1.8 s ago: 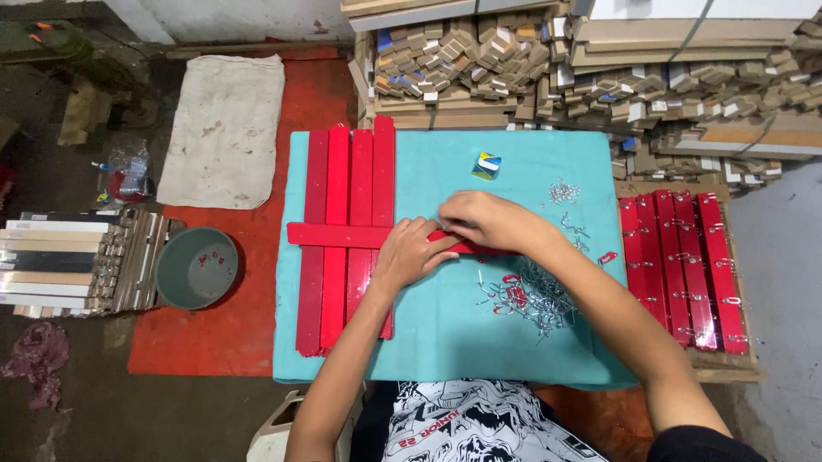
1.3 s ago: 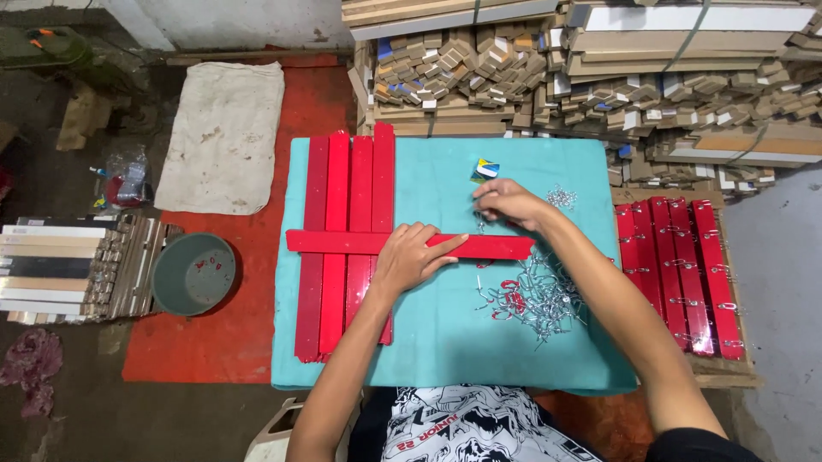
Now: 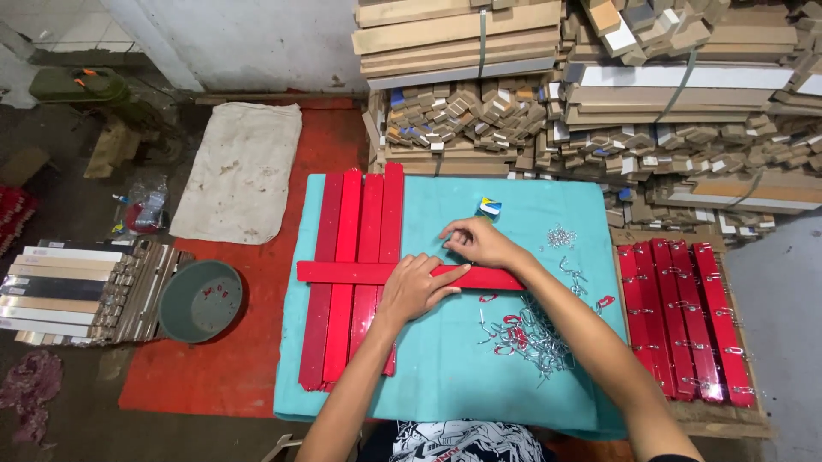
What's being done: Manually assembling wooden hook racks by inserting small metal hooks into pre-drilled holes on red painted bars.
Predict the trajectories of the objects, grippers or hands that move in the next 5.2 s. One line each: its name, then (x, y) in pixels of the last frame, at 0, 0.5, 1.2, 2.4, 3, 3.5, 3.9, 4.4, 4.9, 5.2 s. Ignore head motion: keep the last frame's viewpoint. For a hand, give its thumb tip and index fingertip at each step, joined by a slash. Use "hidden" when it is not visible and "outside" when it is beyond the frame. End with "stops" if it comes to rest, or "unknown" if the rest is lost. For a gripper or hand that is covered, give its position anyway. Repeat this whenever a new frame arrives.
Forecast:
thin metal nail: hidden hidden hidden (470, 264) (471, 266) (473, 267) (477, 274) (472, 270) (485, 268) (493, 266)
right hand: (446, 248)/(442, 242) (516, 252)/(508, 257) (499, 289)/(492, 280) (444, 255)/(446, 260) (440, 268)/(445, 271) (441, 268)/(435, 263) (447, 269)/(441, 270) (453, 259)/(457, 266) (514, 263)/(516, 273) (514, 265)/(517, 275)

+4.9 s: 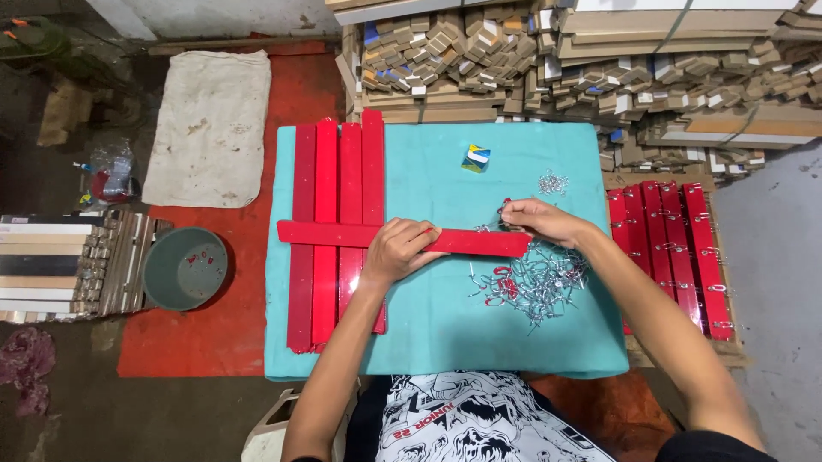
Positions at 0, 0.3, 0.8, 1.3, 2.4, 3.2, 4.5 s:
red painted wooden bar: (403, 239) (405, 238) (401, 238) (401, 238) (396, 237) (393, 237) (524, 229)
thin metal nail: (472, 223) (481, 221) (494, 217) (493, 224) hidden hidden hidden
left hand: (443, 250)/(438, 234) (443, 250)/(439, 235) (441, 247)/(435, 232) (443, 249)/(436, 232) (440, 247)/(434, 230) (438, 241)/(432, 225) (438, 242)/(419, 217)
right hand: (502, 217)/(505, 227) (502, 219)/(505, 229) (503, 206)/(506, 216) (516, 220)/(519, 231) (525, 240)/(522, 237) (556, 250)/(552, 246) (653, 216)/(651, 213)

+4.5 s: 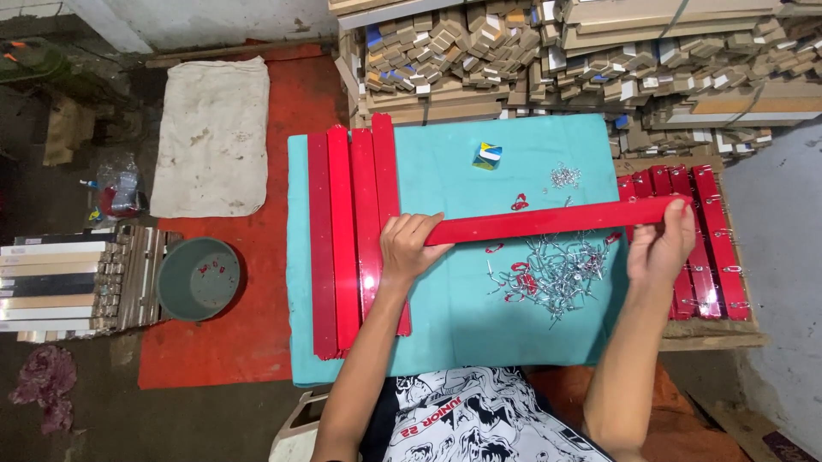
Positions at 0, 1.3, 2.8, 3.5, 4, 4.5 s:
red painted wooden bar: (546, 222) (532, 225) (538, 230) stops
right hand: (675, 202)/(672, 199) (657, 187)/(659, 180) (558, 154)/(555, 151) (461, 220)/(452, 221) (457, 220)/(451, 225) (456, 221)/(451, 227)

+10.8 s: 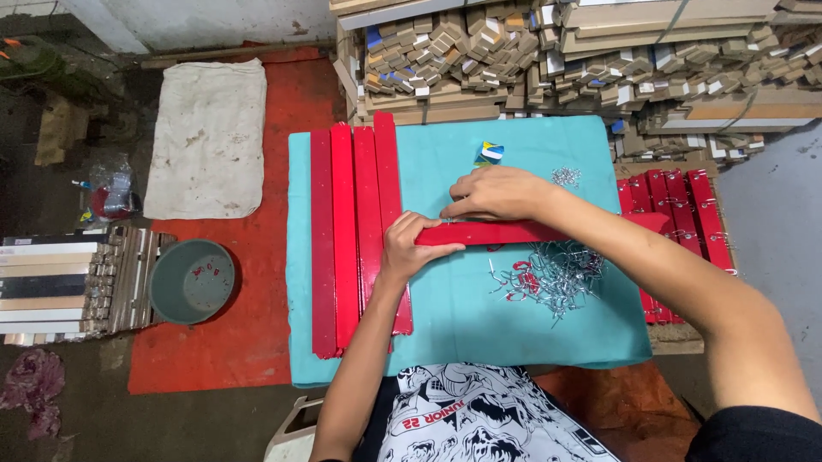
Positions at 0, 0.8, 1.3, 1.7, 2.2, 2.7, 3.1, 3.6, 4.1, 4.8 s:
right hand: (456, 215)/(455, 215) (445, 207)/(452, 207) (449, 218)/(452, 223) (443, 203)/(448, 216) (452, 214)/(445, 218) (441, 204)/(454, 215) (452, 216)/(453, 215) (437, 217)/(459, 224) (455, 218)/(455, 216) (441, 207)/(456, 221)

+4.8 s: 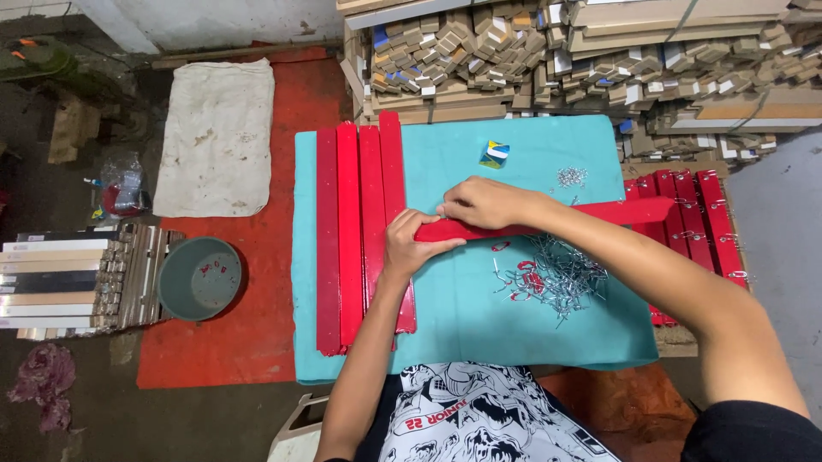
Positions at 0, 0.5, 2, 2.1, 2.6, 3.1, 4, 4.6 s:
red painted wooden bar: (538, 221) (527, 203) (542, 220) (542, 220) (540, 221) (540, 222) (535, 226) (533, 228)
thin metal nail: hidden hidden (467, 208) (466, 208) (461, 212) (462, 215) (459, 216) (448, 220)
right hand: (445, 207)/(460, 220) (541, 208)/(536, 224) (484, 205)/(474, 203) (483, 206)/(473, 205) (478, 207)/(471, 208) (480, 209)/(475, 211) (471, 209)/(461, 213) (459, 220)/(445, 215)

